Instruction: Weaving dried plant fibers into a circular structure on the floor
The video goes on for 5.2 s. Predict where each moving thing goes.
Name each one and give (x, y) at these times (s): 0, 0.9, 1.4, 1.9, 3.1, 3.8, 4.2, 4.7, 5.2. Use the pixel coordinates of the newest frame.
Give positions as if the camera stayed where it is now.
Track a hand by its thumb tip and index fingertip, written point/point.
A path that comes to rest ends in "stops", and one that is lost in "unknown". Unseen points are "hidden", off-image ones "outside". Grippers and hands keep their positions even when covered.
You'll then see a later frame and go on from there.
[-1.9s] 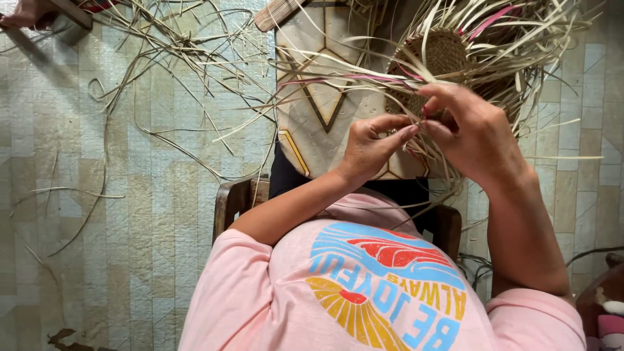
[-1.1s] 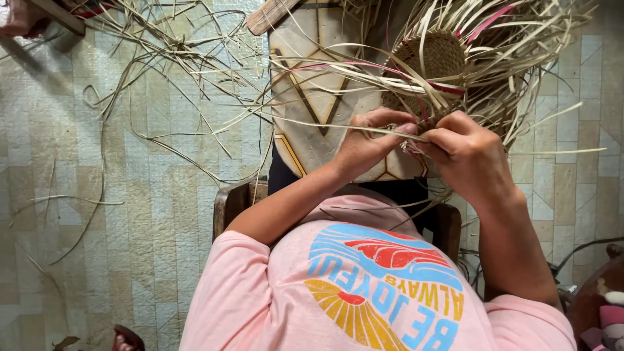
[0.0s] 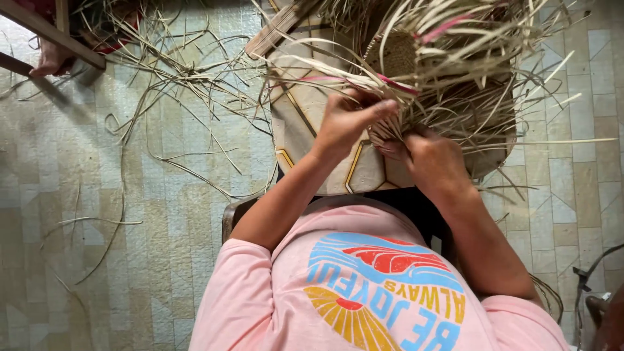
partly woven straw basket with loose strands: (408, 80) (415, 86) (416, 77) (423, 80) (394, 64) (389, 69) (398, 73) (396, 75) (399, 78)
left hand: (397, 99)/(386, 98) (408, 114)/(401, 107) (407, 105)/(413, 90) (416, 101)/(425, 19) (391, 84)/(390, 94) (373, 90)/(368, 100) (232, 101)/(240, 89) (369, 114)/(362, 113) (370, 117)/(370, 114)
right hand: (392, 148)/(407, 145) (412, 123)/(414, 112) (407, 107)/(410, 101) (309, 254)/(303, 250) (414, 95)/(400, 82) (404, 91)/(393, 91) (412, 93)/(411, 92) (402, 101)/(401, 94) (398, 121)/(403, 117)

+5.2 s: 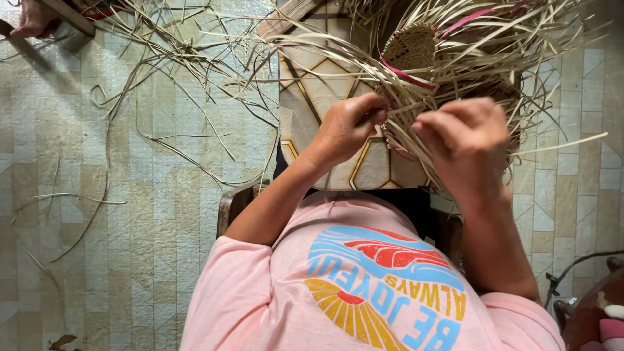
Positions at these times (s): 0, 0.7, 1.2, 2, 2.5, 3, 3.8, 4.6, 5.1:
partly woven straw basket with loose strands: (417, 78) (427, 83) (421, 84) (426, 92) (433, 94) (444, 99) (441, 94) stops
left hand: (383, 115)/(384, 112) (397, 118)/(402, 118) (394, 123)/(394, 124) (428, 134)/(426, 126) (429, 135)/(428, 125) (425, 128)/(426, 125) (426, 127)/(431, 118) (412, 127)/(406, 132) (426, 137)/(421, 135)
right hand: (414, 121)/(419, 118) (394, 171)/(415, 141) (421, 163)/(435, 126) (460, 133)/(459, 127) (435, 114)/(448, 124) (436, 82)/(442, 91) (435, 122)/(438, 125) (442, 129)/(439, 132) (446, 139)/(440, 133)

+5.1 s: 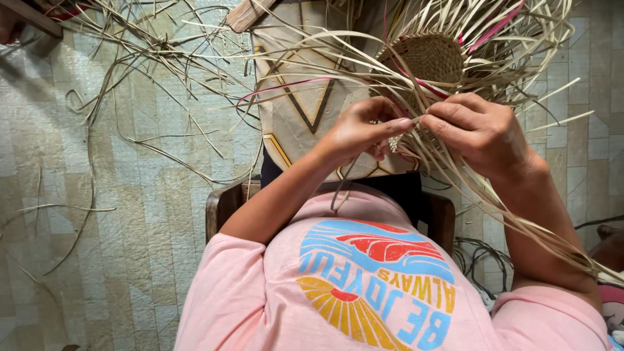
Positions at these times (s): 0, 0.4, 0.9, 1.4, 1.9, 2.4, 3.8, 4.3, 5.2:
partly woven straw basket with loose strands: (421, 78) (421, 81) (419, 82) (419, 79) (424, 74) (427, 72) (421, 77) (422, 85) (422, 92)
left hand: (411, 123)/(406, 121) (416, 127)/(412, 125) (417, 125)/(418, 122) (419, 124)/(417, 124) (420, 116)/(421, 111) (423, 120)/(424, 113) (422, 124)/(420, 121) (423, 131)/(425, 122) (414, 134)/(414, 129)
right hand: (431, 125)/(425, 119) (438, 129)/(428, 124) (436, 132)/(427, 126) (423, 107)/(420, 109) (425, 96)/(424, 99) (432, 100)/(425, 105) (424, 101)/(415, 106) (427, 98)/(433, 98) (412, 99)/(414, 108)

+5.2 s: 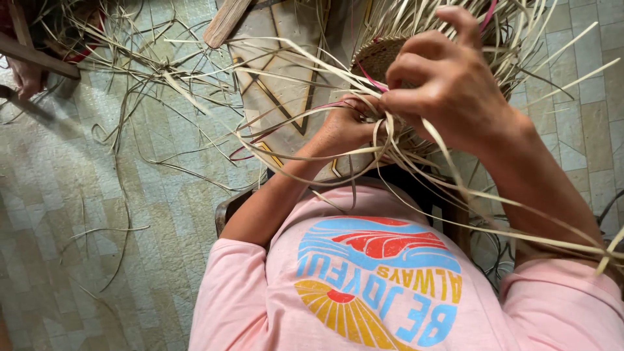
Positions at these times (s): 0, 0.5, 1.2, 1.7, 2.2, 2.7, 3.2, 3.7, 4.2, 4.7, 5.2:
partly woven straw basket with loose strands: (392, 80) (384, 68) (395, 76) (391, 77) (388, 75) (386, 71) (388, 71) (390, 75) (384, 70) (381, 61) (379, 30)
left hand: (396, 124)/(395, 118) (387, 103)/(387, 97) (401, 122)/(399, 115) (391, 115)/(395, 101) (383, 97)/(380, 88) (376, 99)/(379, 90) (376, 105)/(379, 93) (372, 118)/(379, 107) (373, 109)/(377, 96) (386, 92)/(393, 79) (381, 61)/(388, 48)
right hand: (377, 91)/(380, 101) (401, 115)/(390, 118) (393, 79)/(390, 87) (402, 105)/(415, 98) (395, 131)/(387, 118) (405, 92)/(405, 70) (394, 80)/(386, 84) (381, 87)/(381, 92) (393, 97)/(396, 77) (398, 87)/(407, 75) (385, 102)/(370, 92)

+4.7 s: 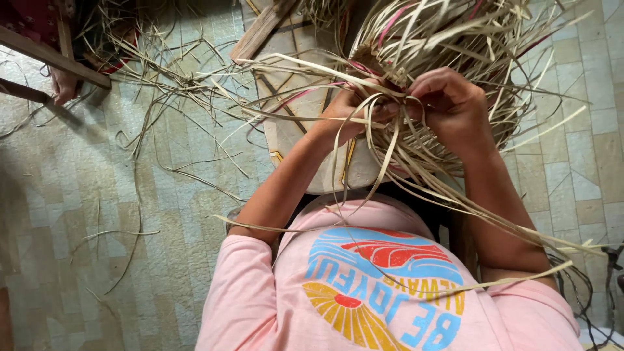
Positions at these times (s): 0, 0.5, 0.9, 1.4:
partly woven straw basket with loose strands: (392, 83) (391, 55) (384, 53) (380, 60)
left hand: (396, 110)/(403, 99) (392, 83)/(399, 71) (374, 69)/(375, 59) (281, 4)/outside
right hand: (408, 107)/(416, 96) (395, 120)/(381, 110) (449, 153)/(433, 149) (366, 136)/(401, 138)

